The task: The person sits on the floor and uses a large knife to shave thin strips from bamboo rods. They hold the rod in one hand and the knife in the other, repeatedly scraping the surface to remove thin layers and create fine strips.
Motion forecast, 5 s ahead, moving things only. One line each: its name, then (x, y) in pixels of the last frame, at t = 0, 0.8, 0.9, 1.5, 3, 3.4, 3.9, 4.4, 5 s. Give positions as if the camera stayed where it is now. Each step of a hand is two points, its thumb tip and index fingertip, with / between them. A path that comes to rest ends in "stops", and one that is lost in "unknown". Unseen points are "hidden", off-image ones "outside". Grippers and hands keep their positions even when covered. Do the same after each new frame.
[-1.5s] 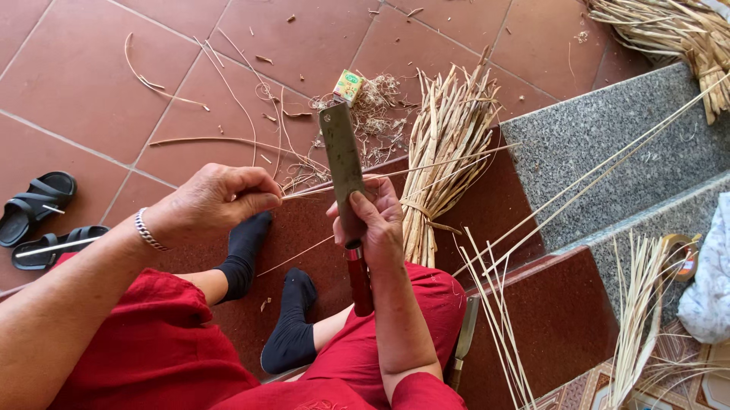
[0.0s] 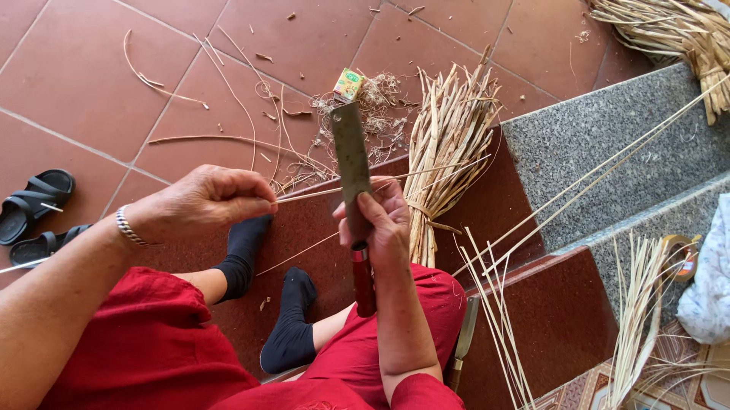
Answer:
large knife with red-brown wooden handle: (356, 199) (484, 210) (463, 201) (395, 203) (336, 249) (330, 250) stops
long thin pale bamboo strip: (281, 200) (201, 133) (187, 89) (129, 85) (191, 193) (177, 196) (190, 205) (187, 207) (170, 199)
left hand: (266, 210)/(274, 212) (185, 150)/(187, 143) (174, 98)/(169, 102) outside (300, 199)/(300, 198) (302, 203)/(297, 204) (302, 204)/(297, 204) (303, 205)/(298, 205) (305, 210)/(291, 208)
right hand: (363, 194)/(364, 186) (520, 186)/(510, 176) (494, 175)/(486, 155) (406, 160)/(382, 139) (366, 230)/(315, 188) (363, 237)/(308, 198) (368, 235)/(309, 200) (362, 234)/(305, 201) (364, 235)/(308, 239)

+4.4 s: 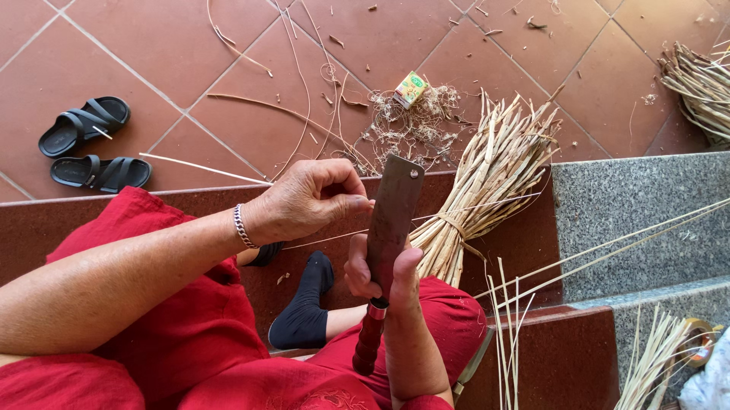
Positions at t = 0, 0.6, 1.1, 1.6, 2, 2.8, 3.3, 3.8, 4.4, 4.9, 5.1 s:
large knife with red-brown wooden handle: (383, 257) (381, 261) (384, 259) (397, 261) (396, 262) stops
long thin pale bamboo strip: (255, 180) (246, 169) (242, 160) (232, 183) (229, 183) (228, 183) (234, 191) (255, 206) (263, 203) (227, 166) (212, 155)
left hand: (366, 206)/(359, 205) (369, 213)/(355, 207) (370, 215)/(360, 209) (370, 212)/(372, 208) (368, 211)/(366, 210) (368, 213)/(361, 212) (368, 215)/(363, 217) (376, 221)/(371, 222) (384, 228)/(372, 223) (383, 233)/(370, 223) (380, 236)/(368, 228)
right hand: (422, 253)/(368, 203) (420, 253)/(360, 241) (420, 247)/(359, 232) (439, 255)/(386, 204) (438, 257)/(382, 208) (434, 254)/(381, 207) (432, 254)/(379, 213) (435, 265)/(386, 210) (438, 270)/(389, 213) (434, 264)/(387, 218) (434, 261)/(384, 220)

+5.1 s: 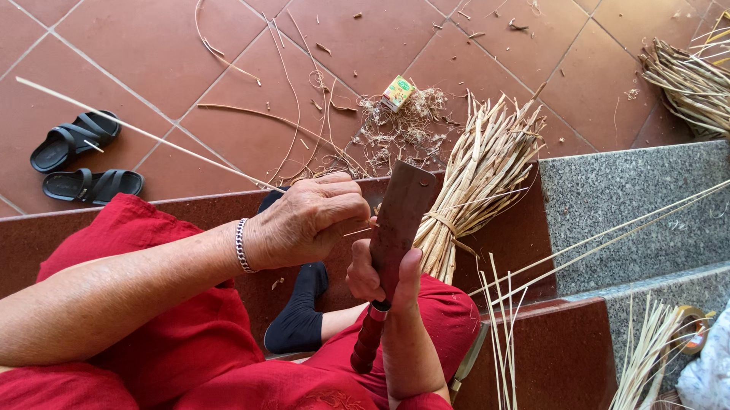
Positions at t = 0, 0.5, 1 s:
long thin pale bamboo strip: (200, 156) (242, 167) (256, 170)

